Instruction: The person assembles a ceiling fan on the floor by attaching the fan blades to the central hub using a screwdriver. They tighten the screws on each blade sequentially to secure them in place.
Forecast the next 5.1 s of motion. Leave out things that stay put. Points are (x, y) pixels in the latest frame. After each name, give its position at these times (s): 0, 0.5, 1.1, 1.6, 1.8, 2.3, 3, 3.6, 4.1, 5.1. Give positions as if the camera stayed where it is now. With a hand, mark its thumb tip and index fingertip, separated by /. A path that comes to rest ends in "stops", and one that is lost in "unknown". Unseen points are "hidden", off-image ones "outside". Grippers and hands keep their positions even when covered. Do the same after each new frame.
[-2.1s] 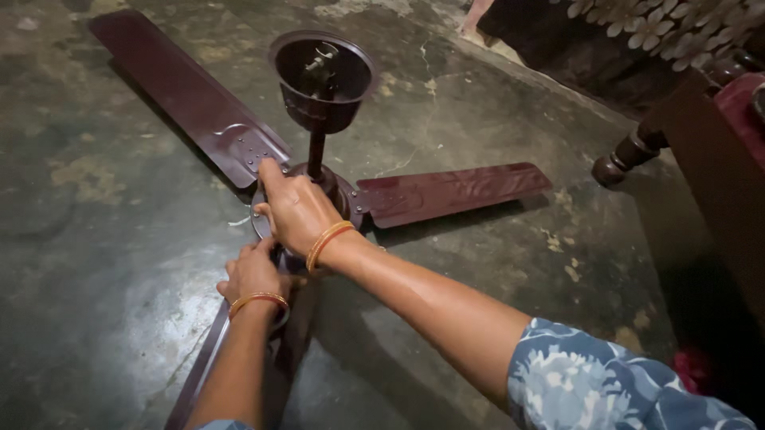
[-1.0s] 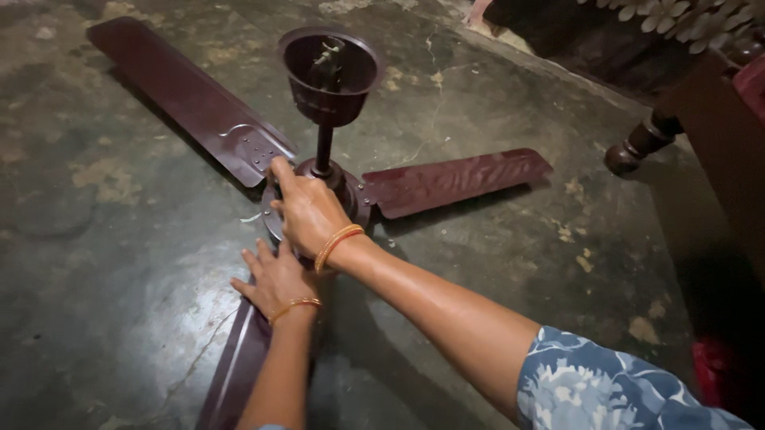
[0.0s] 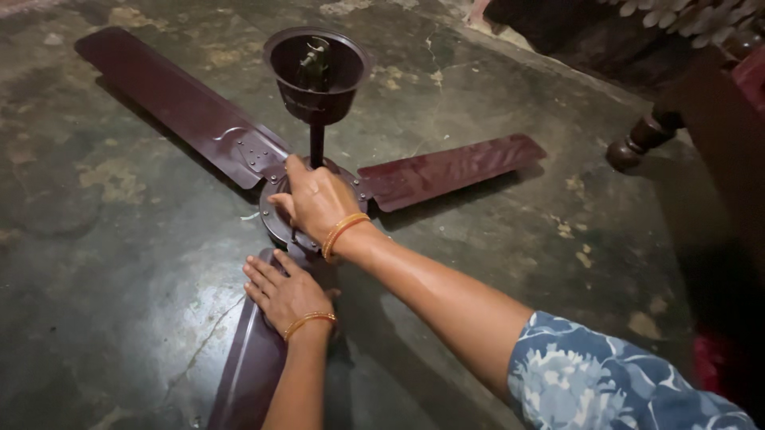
right hand: (275, 200)/(299, 179) (270, 189)/(291, 170) (290, 205)/(285, 206) (288, 203)/(284, 197) (291, 205)/(297, 193) (294, 205)/(292, 197) (300, 204)/(295, 185) (286, 197)/(300, 173) (283, 199)/(296, 176) (287, 206)/(301, 179)

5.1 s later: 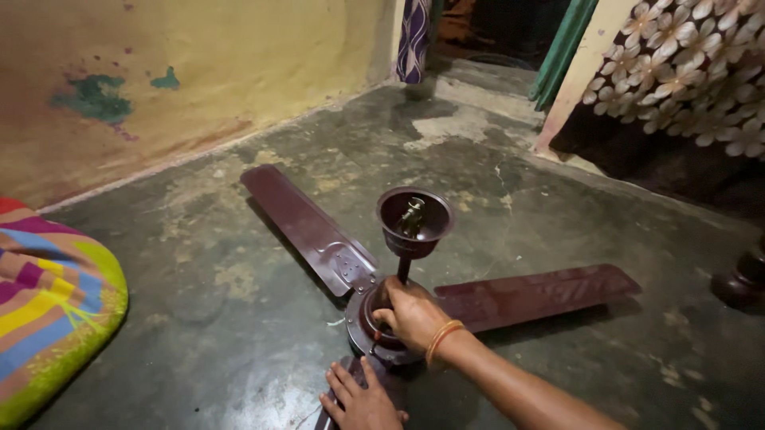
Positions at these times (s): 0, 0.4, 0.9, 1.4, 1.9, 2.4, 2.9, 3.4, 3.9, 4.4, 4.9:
black and orange screwdriver: (379, 328) (382, 321) (388, 319) (381, 320) (376, 314) (375, 312) (383, 310) (390, 315) (409, 330) stops
right hand: (378, 315)/(392, 291) (381, 312)/(395, 287) (382, 308)/(391, 287) (373, 310)/(376, 296) (369, 312)/(370, 293) (374, 316)/(373, 297) (377, 308)/(389, 291) (386, 316)/(389, 294) (410, 334)/(409, 314) (407, 331)/(410, 310) (402, 327)/(414, 306)

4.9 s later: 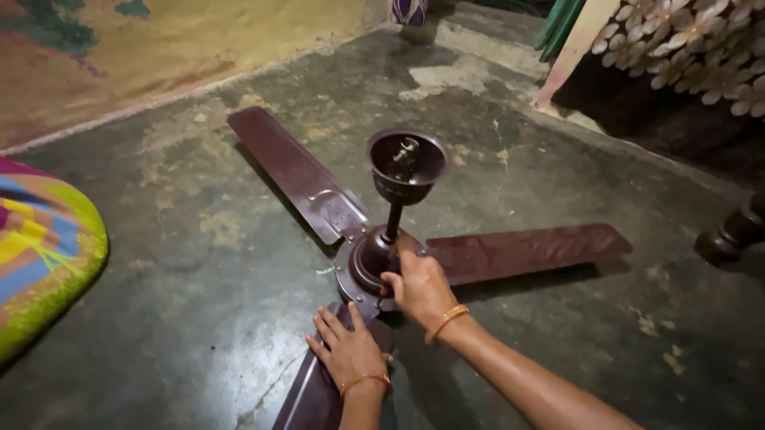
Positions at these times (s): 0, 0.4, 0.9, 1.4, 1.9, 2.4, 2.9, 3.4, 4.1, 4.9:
black and orange screwdriver: (391, 277) (390, 271) (398, 279) (397, 272) (399, 273) (399, 273) (395, 272) (397, 268) (394, 266) (420, 282)
left hand: (387, 355)/(347, 302) (396, 356)/(355, 301) (398, 358)/(358, 301) (399, 355)/(359, 300) (398, 354)/(361, 300) (397, 353)/(359, 300) (400, 354)/(359, 300) (398, 354)/(359, 300) (399, 356)/(360, 301) (345, 293)/(325, 283)
right hand: (386, 274)/(399, 252) (382, 261)/(403, 236) (385, 268)/(392, 239) (390, 261)/(393, 241) (389, 257)/(401, 241) (391, 260)/(407, 239) (389, 265)/(391, 237) (396, 256)/(406, 239) (393, 272)/(392, 247) (421, 279)/(429, 263)

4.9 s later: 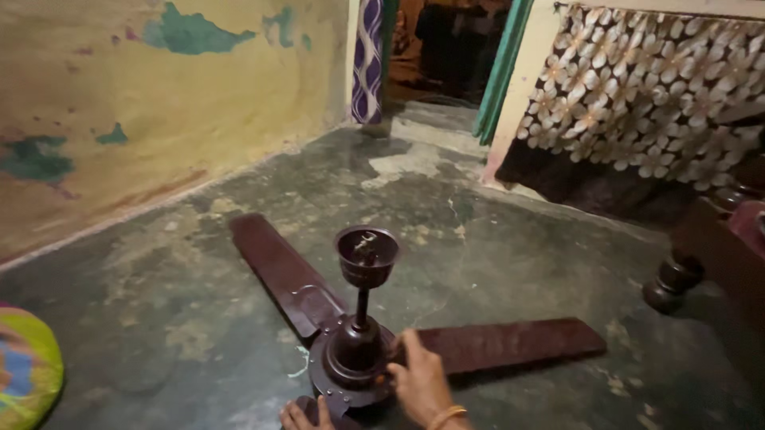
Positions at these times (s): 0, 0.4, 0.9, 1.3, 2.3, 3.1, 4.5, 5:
black and orange screwdriver: (391, 364) (438, 353) (425, 343) (417, 344) (428, 330) (418, 333) (424, 327) (425, 320)
left hand: (320, 385)/(299, 377) (305, 414)/(303, 387) (350, 416)/(331, 369) (368, 418)/(325, 366) (381, 399)/(331, 355) (377, 406)/(327, 360) stops
right hand: (392, 361)/(398, 343) (438, 352)/(444, 339) (427, 347)/(430, 334) (420, 349)/(423, 335) (422, 337)/(420, 318) (406, 348)/(408, 320) (402, 334)/(416, 318) (409, 330)/(410, 310)

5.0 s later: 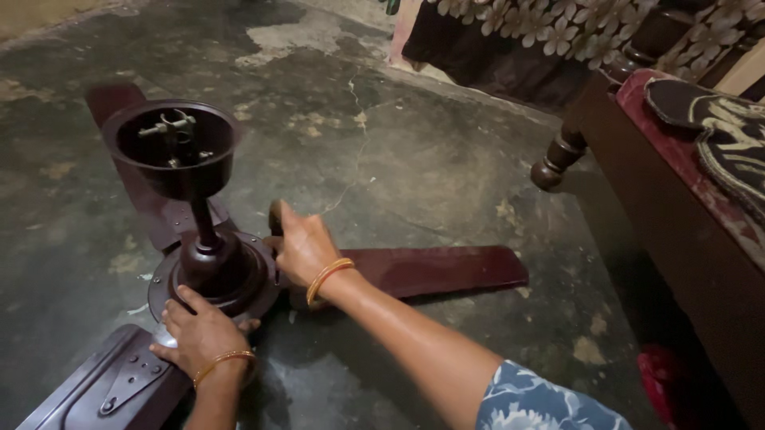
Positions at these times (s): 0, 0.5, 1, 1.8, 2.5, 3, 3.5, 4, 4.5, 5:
maroon ceiling fan: (215, 270) (218, 268) (220, 268) (221, 268) (204, 270) (233, 255) (237, 247) (238, 244) (237, 260) (229, 242)
black and orange screwdriver: (276, 229) (263, 248) (358, 233) outside outside outside outside outside (214, 378) (274, 282)
left hand: (258, 323)/(177, 288) (253, 347)/(197, 296) unknown
right hand: (277, 240)/(276, 216) (259, 252)/(264, 235) (348, 231)/(347, 224) (254, 260)/(266, 235) (194, 213)/(201, 203) (264, 211)/(270, 190) (345, 343)/(360, 305) (330, 365)/(342, 328) (327, 359)/(330, 329) (288, 269)/(286, 252)

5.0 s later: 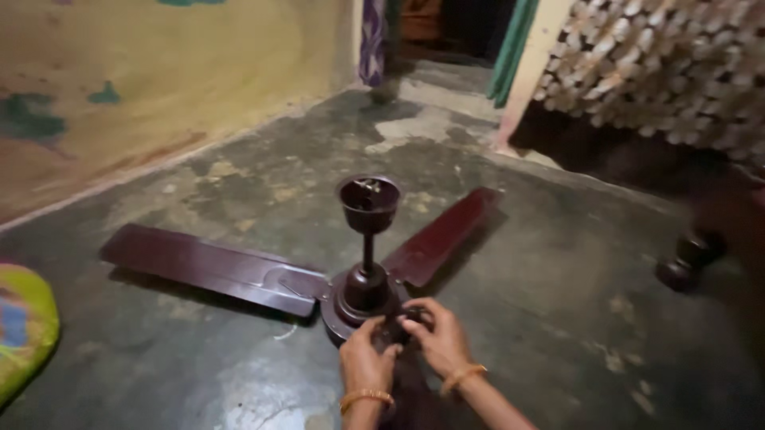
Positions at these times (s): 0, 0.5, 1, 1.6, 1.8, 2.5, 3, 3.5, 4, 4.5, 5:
maroon ceiling fan: (366, 297) (361, 310) (364, 309) (360, 306) (365, 307) (361, 306) (363, 306) (364, 307) (365, 306) (364, 309) (358, 312)
black and orange screwdriver: (404, 327) (403, 316) (403, 315) (399, 325) (401, 328) (373, 335) (356, 316) (354, 317) (359, 322) (348, 324) (350, 333)
left hand: (395, 351)/(381, 324) (383, 408)/(355, 351) (355, 394)/(353, 352) outside/(331, 366) outside/(334, 368) (320, 416)/(315, 365) (318, 403)/(310, 364) (313, 395)/(310, 364) (306, 379)/(318, 354) (312, 385)/(322, 358) (299, 388)/(316, 365)
right hand: (406, 325)/(405, 311) (413, 318)/(415, 301) (407, 315)/(406, 299) (393, 321)/(393, 304) (392, 325)/(392, 308) (375, 330)/(367, 315) (363, 304)/(354, 287) (356, 301)/(351, 286) (358, 317)/(368, 304) (352, 314)/(360, 305) (360, 331)/(371, 323)

